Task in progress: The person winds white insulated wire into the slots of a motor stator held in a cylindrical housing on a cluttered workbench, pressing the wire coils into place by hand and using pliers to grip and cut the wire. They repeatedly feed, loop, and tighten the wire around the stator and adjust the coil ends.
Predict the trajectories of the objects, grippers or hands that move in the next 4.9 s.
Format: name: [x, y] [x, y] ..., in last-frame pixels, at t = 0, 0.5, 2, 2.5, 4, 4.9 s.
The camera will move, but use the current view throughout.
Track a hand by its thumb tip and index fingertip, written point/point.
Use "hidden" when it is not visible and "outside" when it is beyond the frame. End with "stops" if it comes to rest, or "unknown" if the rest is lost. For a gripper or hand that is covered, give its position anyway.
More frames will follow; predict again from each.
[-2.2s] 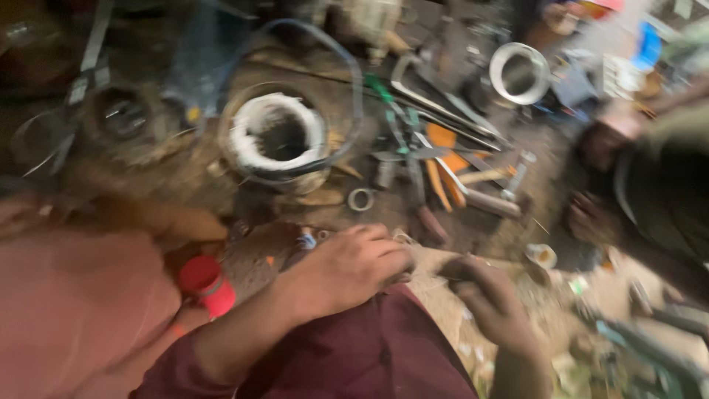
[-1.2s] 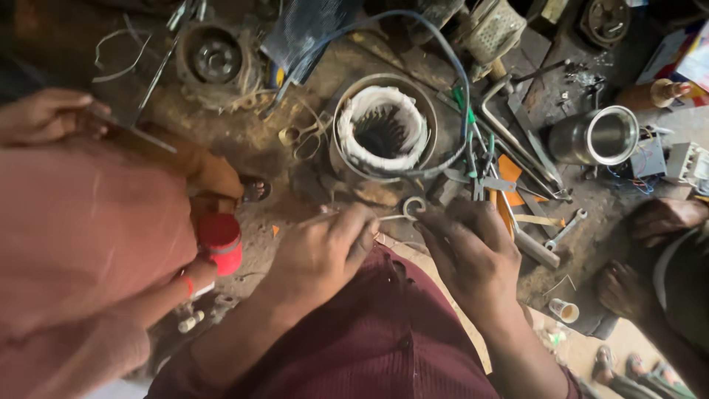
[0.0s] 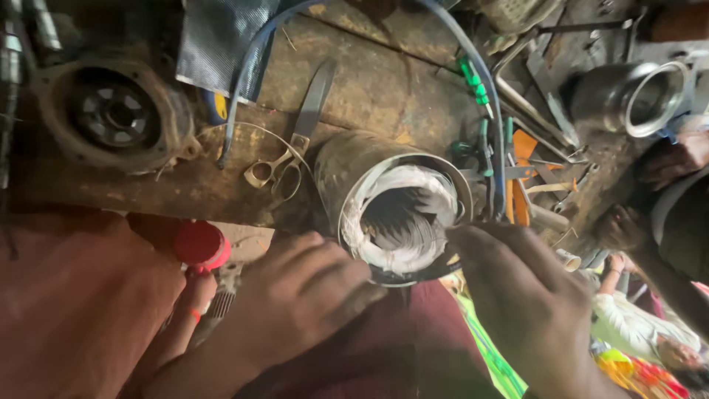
white binding cord: [390, 285] [388, 270] hidden hidden [465, 278] [472, 272]
left hand: [365, 297]/[366, 282] [355, 294]/[373, 283] [357, 324]/[372, 288] [370, 329]/[384, 290] [403, 307]/[402, 291] [405, 295]/[413, 274]
right hand: [468, 253]/[465, 235] [417, 231]/[412, 203] [422, 239]/[407, 233] [414, 228]/[408, 227] [404, 243]/[395, 232] [412, 249]/[391, 233]

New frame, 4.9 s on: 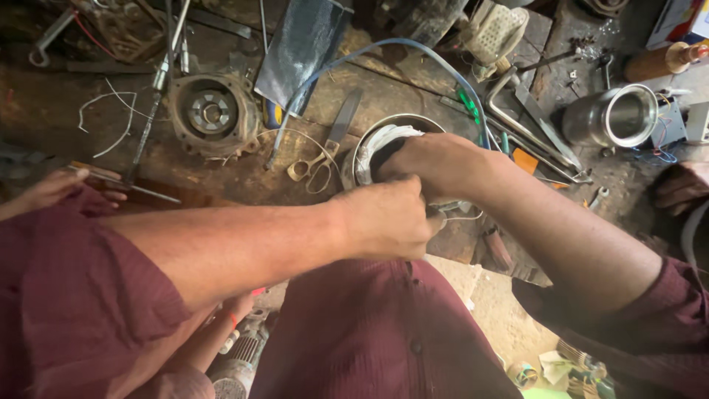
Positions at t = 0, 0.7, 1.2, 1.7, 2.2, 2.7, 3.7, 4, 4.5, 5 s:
white binding cord: [463, 216] [450, 206] [425, 247] [406, 262] [433, 237] [411, 215] [395, 211] [392, 208] [386, 219] [391, 217]
left hand: [405, 236]/[413, 219] [396, 231]/[413, 216] [433, 281]/[403, 240] [375, 275]/[373, 245] [409, 235]/[403, 224] [421, 239]/[412, 235] [357, 243]/[377, 221] [359, 234]/[376, 214] [358, 241]/[377, 223] [361, 240]/[375, 223]
right hand: [412, 198]/[395, 187] [458, 226]/[453, 188] [431, 240]/[422, 233] [450, 235]/[438, 234] [463, 273]/[463, 264] [435, 234]/[435, 218] [416, 171]/[411, 147] [416, 173]/[409, 159] [422, 181]/[416, 180] [423, 188]/[427, 191]

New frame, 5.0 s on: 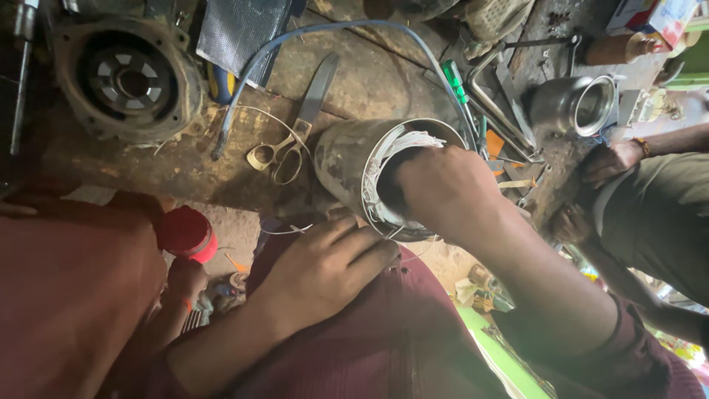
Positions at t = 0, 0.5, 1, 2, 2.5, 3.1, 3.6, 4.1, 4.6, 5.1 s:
white binding cord: [394, 233] [396, 233] [421, 245] [433, 239] [437, 239] [440, 229] [443, 222] [443, 194] [441, 191] [464, 230]
left hand: [371, 270]/[387, 250] [378, 271]/[397, 244] [397, 275]/[410, 240] [419, 254]/[411, 244] [425, 255]/[416, 241] [436, 248]/[418, 241] [440, 238]/[429, 226] [435, 219]/[395, 212] [416, 209]/[386, 193] [447, 246]/[443, 246]
right hand: [422, 194]/[424, 196] [421, 194]/[418, 199] [420, 194]/[410, 193] [411, 189]/[405, 183] [418, 202]/[401, 192] [419, 190]/[400, 184] [419, 189]/[400, 180] [422, 178]/[401, 169] [431, 192]/[398, 179] [463, 213]/[467, 196]

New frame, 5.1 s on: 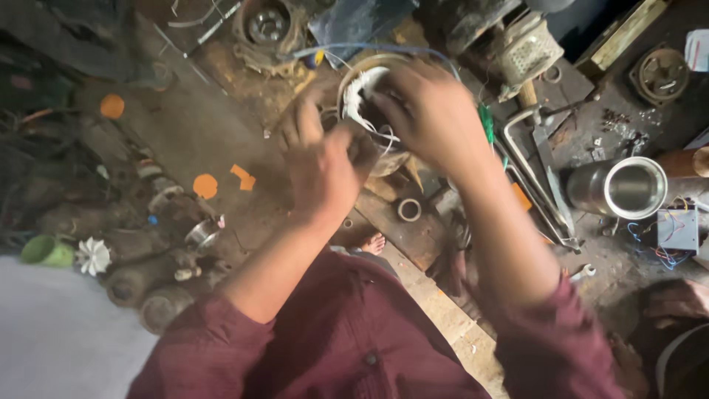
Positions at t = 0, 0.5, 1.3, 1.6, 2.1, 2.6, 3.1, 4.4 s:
white binding cord: [382, 135] [340, 169] [356, 161] [360, 152] [377, 202] [423, 175] [407, 162] [387, 194]
motor stator in cylindrical housing with blue cable: [374, 116] [374, 116] [374, 116] [374, 116] [384, 112] [386, 114] [396, 114] [396, 122]
left hand: [365, 147]/[355, 131] [365, 95]/[367, 98] [396, 87]/[385, 96] [402, 74]/[389, 77] [364, 142]/[364, 130] [353, 128]/[355, 134] [388, 107]/[359, 92] [417, 63]/[400, 63]
right hand: [381, 108]/[390, 97] [363, 178]/[344, 168] [322, 212]/[330, 211] [371, 200]/[360, 210] [406, 124]/[428, 103] [404, 127]/[448, 97] [414, 127]/[447, 89] [417, 211]/[417, 197]

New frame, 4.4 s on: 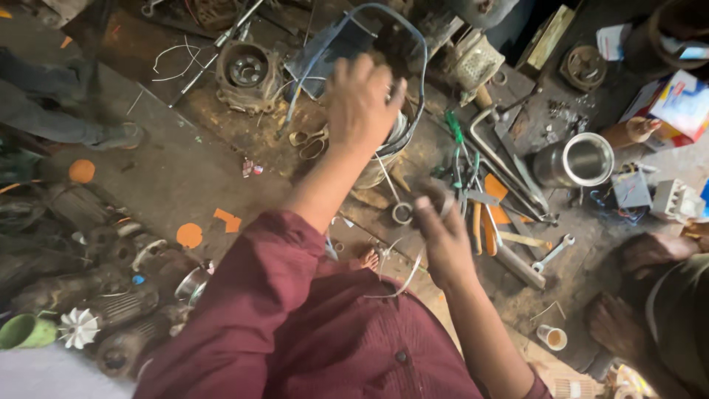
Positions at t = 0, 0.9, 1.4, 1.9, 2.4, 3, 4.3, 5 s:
white binding cord: [392, 194] [363, 177] [381, 214] [325, 195] [322, 193] [342, 186] [316, 181] [310, 178]
small cup of tea: [552, 337] [552, 337] [552, 337] [552, 337] [551, 347] [535, 302] hidden hidden
motor stator in cylindrical housing with blue cable: [385, 133] [378, 131] [359, 133] stops
left hand: [403, 78]/[388, 79] [397, 78]/[392, 84] [355, 199]/[364, 198] [320, 216]/[324, 218] [312, 215]/[314, 215] [332, 211]/[336, 220] [292, 204]/[298, 212] [278, 201]/[285, 210]
right hand: [422, 203]/[418, 192] [398, 156]/[384, 179] [397, 284]/[390, 271] [500, 323]/[525, 324] [557, 321]/[587, 342] [508, 300]/[553, 291] [356, 379]/[362, 349] [372, 380]/[375, 357]

